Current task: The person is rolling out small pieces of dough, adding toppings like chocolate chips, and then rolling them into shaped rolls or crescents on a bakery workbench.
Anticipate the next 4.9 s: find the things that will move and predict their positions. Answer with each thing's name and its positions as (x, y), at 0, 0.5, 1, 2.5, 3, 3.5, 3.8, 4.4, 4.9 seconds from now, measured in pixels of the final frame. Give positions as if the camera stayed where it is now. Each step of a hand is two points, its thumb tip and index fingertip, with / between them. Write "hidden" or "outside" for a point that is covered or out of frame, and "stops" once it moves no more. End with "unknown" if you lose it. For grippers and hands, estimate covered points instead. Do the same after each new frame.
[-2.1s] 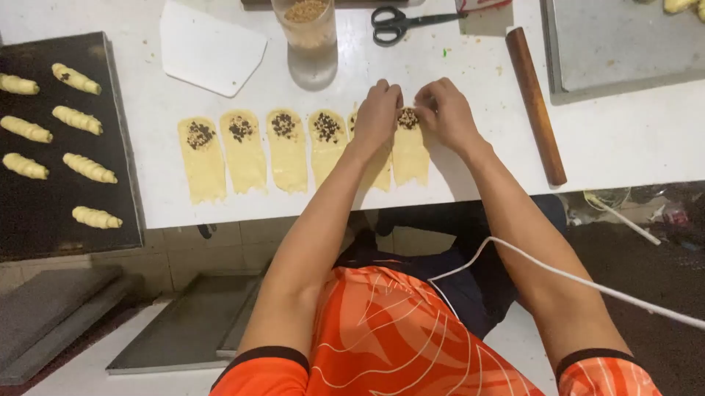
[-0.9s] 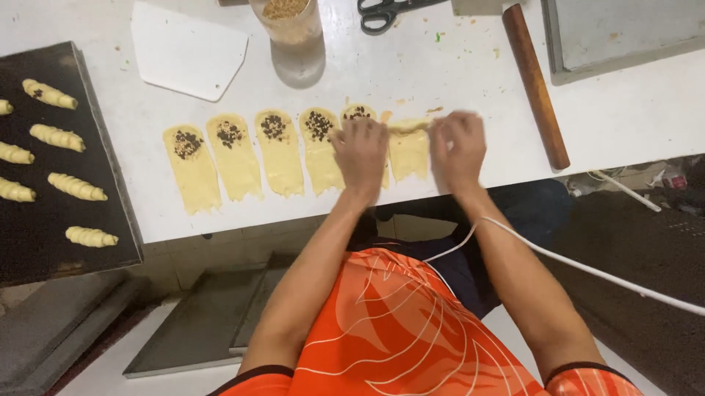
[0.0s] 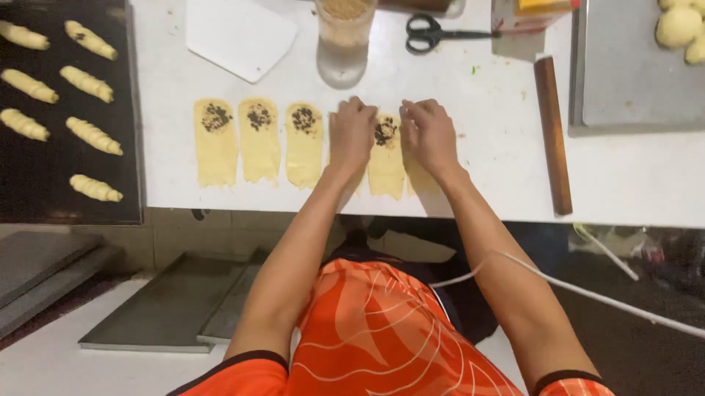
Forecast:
filled dough strip: (386, 155) (383, 155) (387, 158) (386, 170) stops
left hand: (374, 118)/(375, 118) (376, 110)/(382, 108) (386, 171)/(385, 153) (336, 113)/(338, 113) (327, 101)/(328, 111) (349, 166)/(347, 145) (328, 140)/(328, 125) (343, 162)/(343, 145) (363, 174)/(361, 151)
right hand: (403, 122)/(401, 110) (400, 108)/(400, 103) (394, 169)/(389, 156) (365, 116)/(362, 100) (369, 101)/(370, 103) (360, 163)/(353, 149) (370, 138)/(367, 127) (353, 165)/(348, 146) (497, 191)/(508, 174)

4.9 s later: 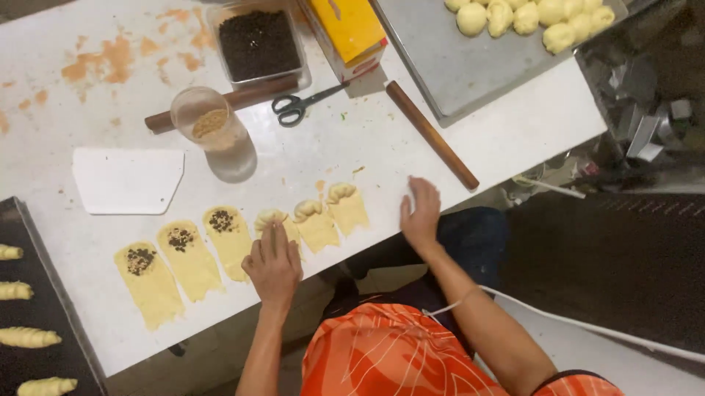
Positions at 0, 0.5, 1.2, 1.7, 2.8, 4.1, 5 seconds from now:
left hand: (291, 241)/(279, 224) (293, 244)/(279, 226) (288, 250)/(274, 234) (287, 247)/(275, 231) (281, 248)/(264, 233) (270, 249)/(250, 242) (268, 250)/(246, 243)

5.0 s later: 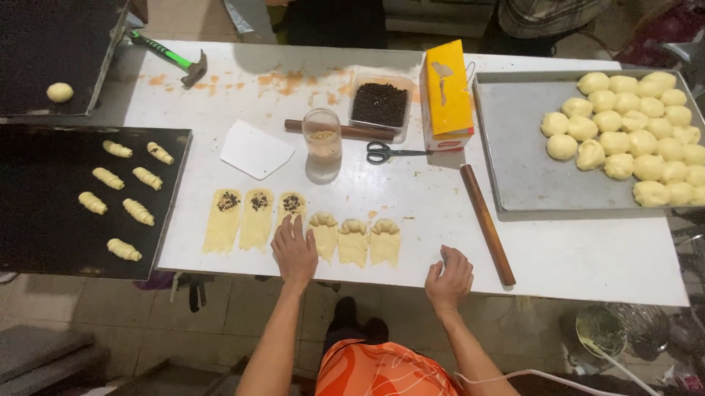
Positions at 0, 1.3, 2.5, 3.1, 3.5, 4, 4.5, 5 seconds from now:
filled dough strip: (290, 213) (290, 213) (290, 213) (290, 222) (286, 223) (278, 218) (279, 216) (271, 213)
left hand: (310, 231)/(299, 218) (310, 231)/(299, 219) (260, 226)/(266, 218) (290, 195)/(288, 192) (278, 207)/(281, 205) (271, 203)/(273, 199) (279, 227)/(283, 215) (274, 230)/(277, 215)
right hand: (441, 264)/(442, 250) (441, 266)/(446, 248) (422, 237)/(430, 224) (301, 194)/(304, 195) (305, 208)/(303, 202) (305, 209)/(307, 200) (292, 234)/(287, 217) (289, 238)/(287, 216)

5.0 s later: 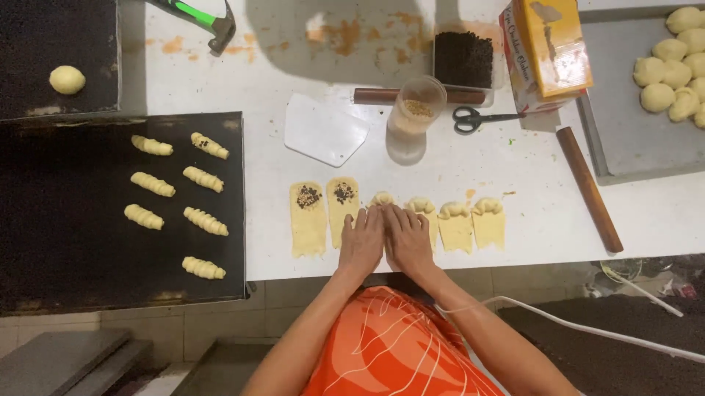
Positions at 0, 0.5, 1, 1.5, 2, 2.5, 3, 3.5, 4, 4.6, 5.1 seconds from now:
filled dough strip: (343, 207) (343, 207) (343, 207) (343, 207) (347, 213) (346, 214) (348, 217) (347, 213) (346, 213) (341, 222) (341, 222)
left hand: (382, 229)/(381, 211) (378, 233)/(380, 213) (370, 260)/(375, 245) (336, 211)/(336, 213) (336, 184)/(336, 180) (344, 227)/(338, 209) (326, 198)/(322, 196) (344, 226)/(338, 210) (354, 233)/(343, 210) (330, 227)/(328, 210) (294, 188)/(297, 184)
right hand: (388, 232)/(384, 208) (384, 237)/(385, 213) (389, 265)/(386, 243) (388, 214)/(387, 203) (352, 183)/(352, 176) (358, 220)/(351, 210) (370, 192)/(371, 188) (354, 226)/(348, 211) (370, 251)/(364, 230) (367, 223)/(366, 205) (315, 193)/(315, 178)

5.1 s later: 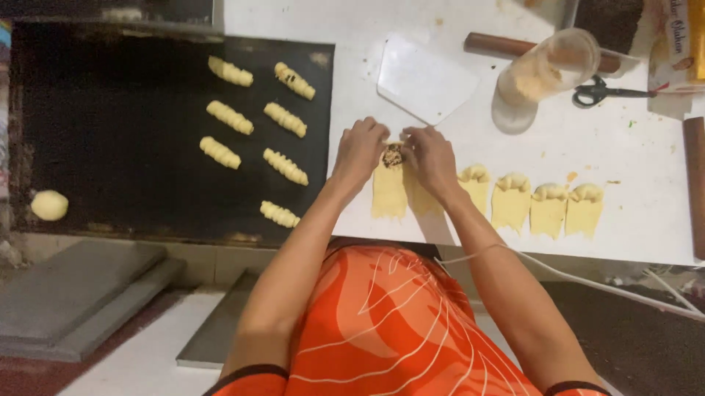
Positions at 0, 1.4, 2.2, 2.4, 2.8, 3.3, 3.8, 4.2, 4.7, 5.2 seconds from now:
white plastic dough scraper: (425, 81) (425, 81) (425, 81) (402, 108) (444, 105) outside (645, 251) (632, 269) (611, 274) (600, 263)
left hand: (384, 143)/(387, 138) (389, 193)/(388, 172) (365, 174)/(361, 151) (386, 127)/(371, 101) (388, 130)/(380, 100) (559, 257)/(567, 248) (601, 265)/(618, 238) (588, 268)/(606, 238) (571, 277)/(585, 242) (572, 275)/(588, 239)
right hand: (402, 150)/(405, 134) (396, 195)/(393, 172) (451, 96)/(453, 86) (431, 104)/(456, 97) (461, 108)/(471, 100) outside (652, 249)/(667, 216) (633, 261)/(639, 230) (608, 259)/(612, 233) (594, 239)/(607, 219)

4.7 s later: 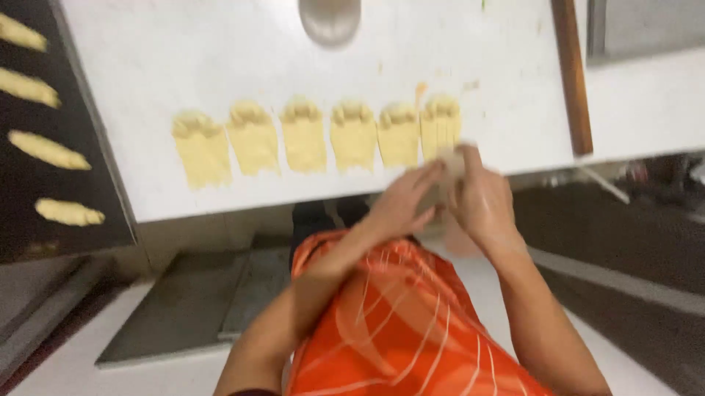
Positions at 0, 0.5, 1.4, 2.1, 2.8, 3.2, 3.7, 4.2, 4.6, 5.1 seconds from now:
white plastic dough scraper: (459, 202) (440, 191) (380, 207) (323, 173) (297, 182) (305, 224) (259, 205) (208, 201) (203, 236) (155, 232)
left hand: (436, 210)/(443, 169) (431, 209)/(439, 166) (401, 218)/(403, 179) (378, 213)/(380, 177) (359, 209)/(361, 178) (356, 215)/(350, 185) (335, 211)/(324, 175) (304, 214)/(300, 177) (289, 223)/(289, 195) (265, 219)/(263, 182)
right hand: (457, 186)/(459, 155) (441, 165)/(454, 139) (420, 187)/(418, 159) (391, 154)/(390, 124) (377, 159)/(375, 133) (364, 183)/(366, 157) (338, 151)/(336, 127) (329, 152)/(323, 128) (305, 183)/(307, 165) (282, 165)/(280, 143)

